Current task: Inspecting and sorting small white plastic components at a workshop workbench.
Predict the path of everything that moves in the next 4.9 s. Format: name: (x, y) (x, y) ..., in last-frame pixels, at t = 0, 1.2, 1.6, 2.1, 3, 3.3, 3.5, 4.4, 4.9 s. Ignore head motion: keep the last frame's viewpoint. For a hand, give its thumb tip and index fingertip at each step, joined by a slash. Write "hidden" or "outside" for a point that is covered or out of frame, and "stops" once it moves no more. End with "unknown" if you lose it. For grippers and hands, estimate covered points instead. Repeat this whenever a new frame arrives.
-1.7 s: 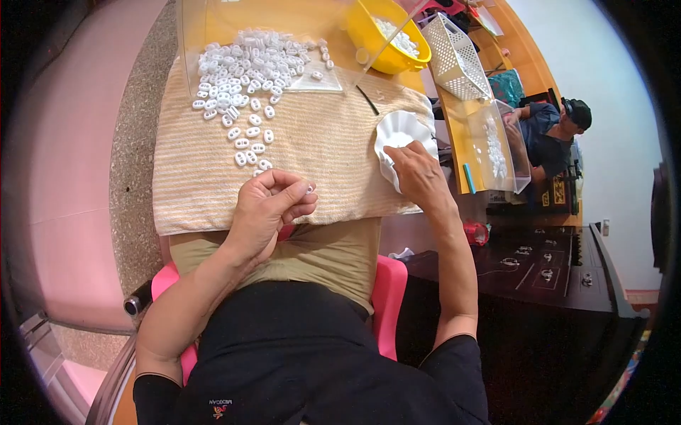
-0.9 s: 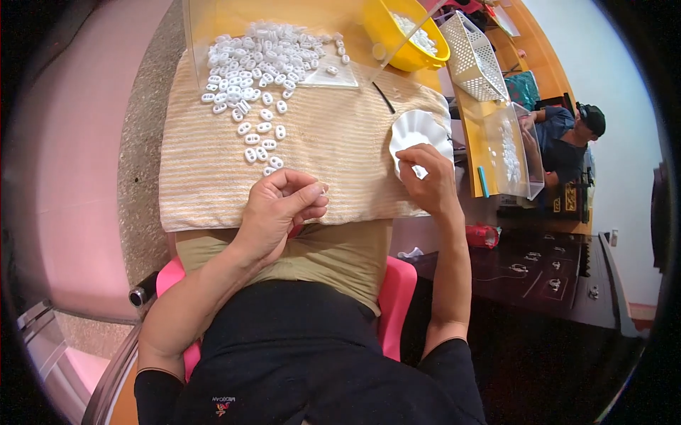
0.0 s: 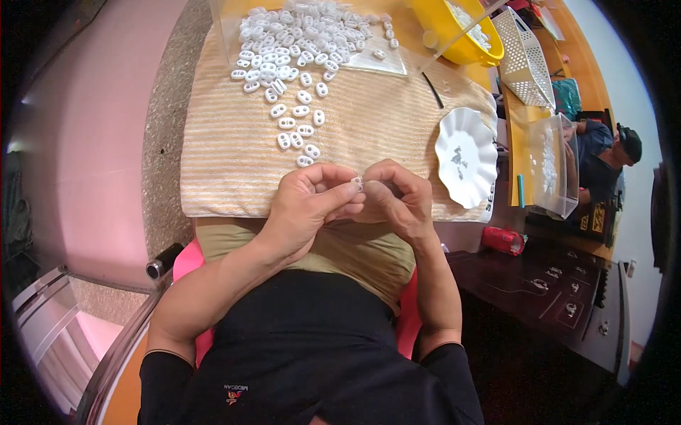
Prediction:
white oval two-hole cord lock shell: (305, 130) (305, 130) (305, 130) (305, 130) (305, 130) (316, 136) (324, 140) (359, 162) (356, 164)
small translucent plastic insert: (358, 184) (356, 184) (355, 183) (356, 184) (367, 193) (364, 186) (357, 181) (343, 170) (343, 171)
tiny metal spring: hidden hidden hidden hidden (377, 191) (374, 185) (367, 178) hidden hidden
left hand: (352, 185)/(354, 177) (353, 187)/(354, 179) (354, 186)/(355, 180) (355, 189)/(356, 181) (361, 200)/(363, 188) (358, 194)/(362, 182) (351, 187)/(355, 175) (337, 169)/(341, 165) (338, 173)/(341, 167)
right hand: (369, 185)/(367, 185) (364, 183)/(359, 188) (365, 182)/(360, 188) (367, 182)/(360, 188) (327, 139)/(323, 127) (320, 137)/(319, 124) (333, 140)/(332, 129) (361, 174)/(357, 151) (360, 177)/(354, 154)

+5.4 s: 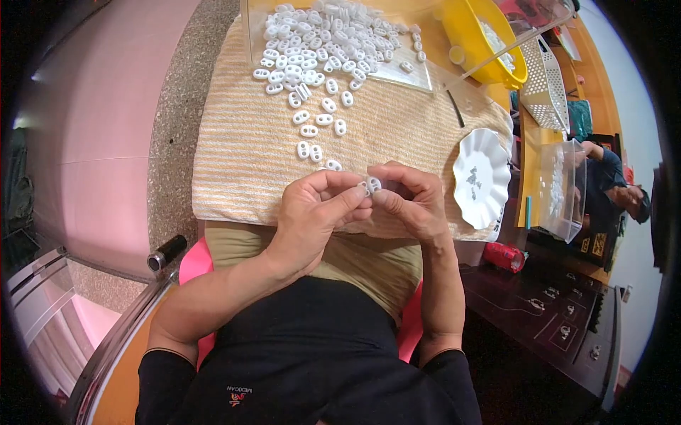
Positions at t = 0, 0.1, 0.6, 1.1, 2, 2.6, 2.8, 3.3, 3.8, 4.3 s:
white oval two-hole cord lock shell: (373, 185) (374, 186) (374, 189) (375, 192) (384, 197) (384, 196) (385, 197) (385, 198) (382, 207) (380, 201)
small translucent plastic insert: (364, 188) (364, 188) (366, 190) hidden hidden (374, 197) (375, 198) (374, 198) hidden hidden
left hand: (359, 189)/(363, 182) (359, 189)/(364, 182) (362, 192)/(367, 185) (363, 194)/(367, 189) (368, 198)/(370, 195) (366, 197)/(373, 192) (367, 199)/(372, 193) (369, 200)/(366, 197) stops
right hand: (376, 198)/(371, 173) (375, 199)/(370, 174) (376, 202)/(371, 177) (376, 205)/(371, 182) (385, 210)/(378, 188) (385, 209)/(378, 187) (387, 211)/(378, 185) (390, 215)/(381, 183) (384, 223)/(380, 192) (379, 218)/(377, 190)

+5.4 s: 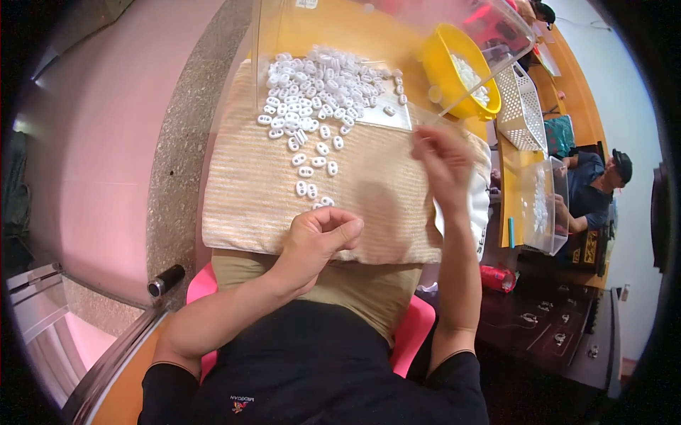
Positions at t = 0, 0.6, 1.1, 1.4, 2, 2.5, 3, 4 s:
right hand: (421, 136)/(421, 127) (358, 147)/(355, 137) (353, 116)/(351, 104) (346, 113)/(338, 103) (328, 108)/(322, 99) (327, 106)/(327, 102) (313, 97)/(307, 93) (337, 160)/(344, 157)

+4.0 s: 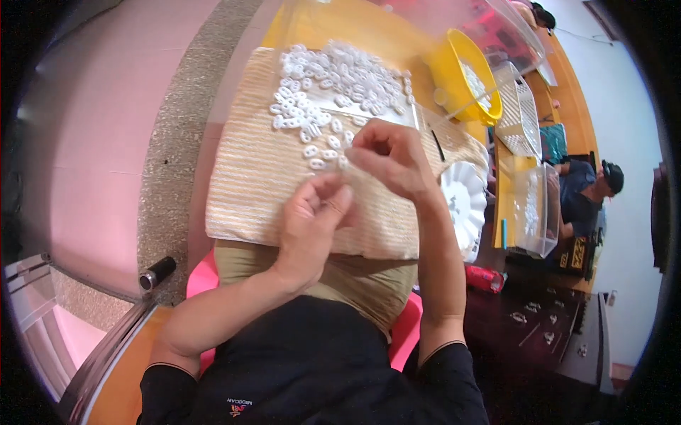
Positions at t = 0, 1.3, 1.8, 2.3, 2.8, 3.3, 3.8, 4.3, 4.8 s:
left hand: (348, 192)/(347, 184) (368, 226)/(371, 217) (369, 227)/(372, 218) (370, 228)/(372, 221) stops
right hand: (350, 154)/(356, 151) (457, 221)/(460, 214) (460, 221)/(458, 218) (461, 221)/(462, 215) (456, 213)/(456, 209) (419, 226)/(419, 220) (380, 229)/(377, 226) (379, 230)/(376, 228) (378, 230)/(374, 233)

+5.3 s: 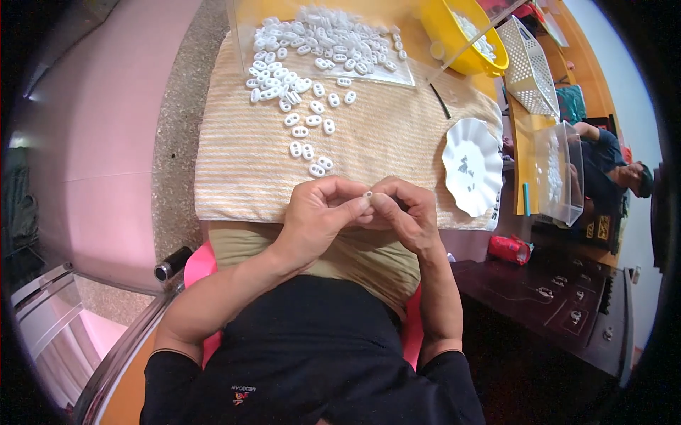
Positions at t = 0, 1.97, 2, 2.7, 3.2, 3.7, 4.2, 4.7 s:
white oval two-hole cord lock shell: (299, 132) hidden hidden hidden hidden (375, 175) (372, 178) (370, 183)
small translucent plastic insert: (368, 195) (365, 192) (365, 192) (360, 189) (355, 180) stops
tiny metal spring: hidden (373, 191) (374, 191) (369, 187) (362, 179) hidden hidden hidden
left hand: (365, 200)/(367, 191) (362, 194)/(365, 187) (363, 194)/(365, 187) (357, 192)/(357, 183) (350, 180)/(351, 176) (349, 183)/(351, 174) (350, 185)/(352, 177) (351, 186)/(354, 179)
right hand: (375, 197)/(371, 202) (314, 130)/(311, 126) (313, 130)/(311, 126) (376, 150)/(373, 139) (381, 161)/(373, 149) (375, 186)/(371, 164) (373, 191)/(369, 167) (371, 191)/(365, 172)

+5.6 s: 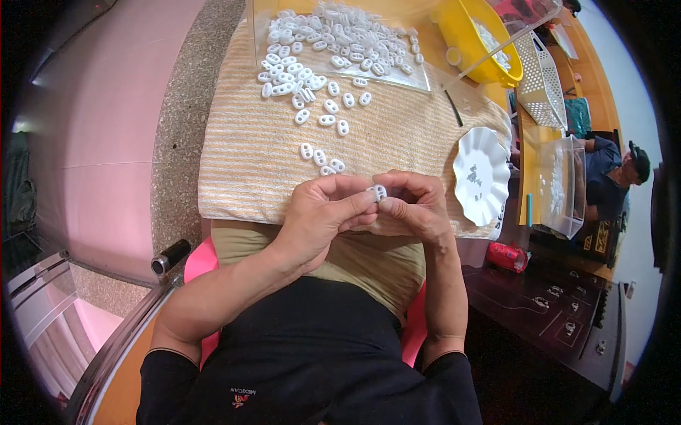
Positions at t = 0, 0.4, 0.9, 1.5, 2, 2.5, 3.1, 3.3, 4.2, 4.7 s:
white oval two-hole cord lock shell: (380, 193) (381, 197) (386, 200) (384, 212) (400, 204) hidden hidden hidden hidden hidden
left hand: (367, 194)/(369, 186) (371, 198)/(374, 193) (377, 201)/(376, 197) (380, 213)/(373, 214) (380, 207)/(378, 206) (384, 215)/(381, 212) (381, 211)/(380, 208) (382, 212)/(380, 208) (370, 192)/(369, 187) (370, 195)/(373, 191)
right hand: (380, 206)/(375, 182) (381, 210)/(376, 187) (388, 212)/(380, 190) (387, 228)/(380, 199) (401, 209)/(404, 198) (532, 66)/(532, 66) (403, 71)/(401, 60) (399, 73)/(395, 63) (394, 122)/(394, 122) (380, 199)/(377, 188)

